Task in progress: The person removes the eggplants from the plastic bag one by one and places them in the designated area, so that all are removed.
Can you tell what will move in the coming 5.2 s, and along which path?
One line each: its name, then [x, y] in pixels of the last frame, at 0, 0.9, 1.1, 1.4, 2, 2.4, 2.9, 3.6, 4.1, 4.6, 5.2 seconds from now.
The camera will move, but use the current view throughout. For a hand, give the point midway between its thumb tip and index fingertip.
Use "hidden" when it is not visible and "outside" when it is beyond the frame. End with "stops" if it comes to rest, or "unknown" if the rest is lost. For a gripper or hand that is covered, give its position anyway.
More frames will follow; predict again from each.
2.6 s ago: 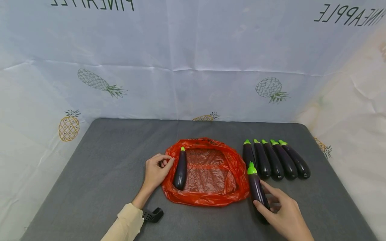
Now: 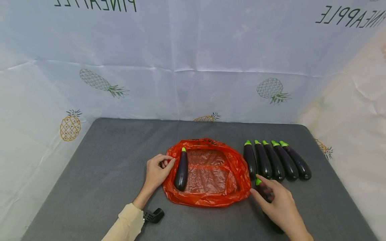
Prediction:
dark purple eggplant with green stem: [182, 171] [182, 171] [182, 171] [182, 171] [182, 171] [182, 171] [182, 170] [182, 170] [190, 171] [202, 171] [210, 174]
right hand: [253, 185] [222, 173] [217, 170] [209, 168] [192, 163] [185, 164] [181, 165] [181, 166] [189, 167] [200, 167] [208, 170]

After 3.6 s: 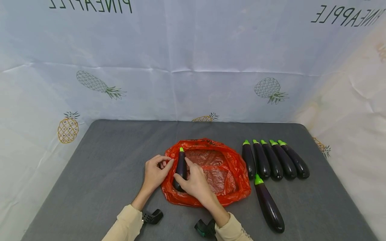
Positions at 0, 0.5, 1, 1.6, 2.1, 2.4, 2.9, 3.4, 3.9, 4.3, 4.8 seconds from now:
dark purple eggplant with green stem: [180, 171] [189, 171] [200, 171] [209, 174] [222, 178] [234, 181] [250, 185] [270, 191] [287, 204] [288, 209] [287, 209]
right hand: [179, 167] [187, 168] [198, 167] [207, 170] [221, 176] [232, 179] [250, 183] [270, 191] [288, 202] [289, 206] [287, 206]

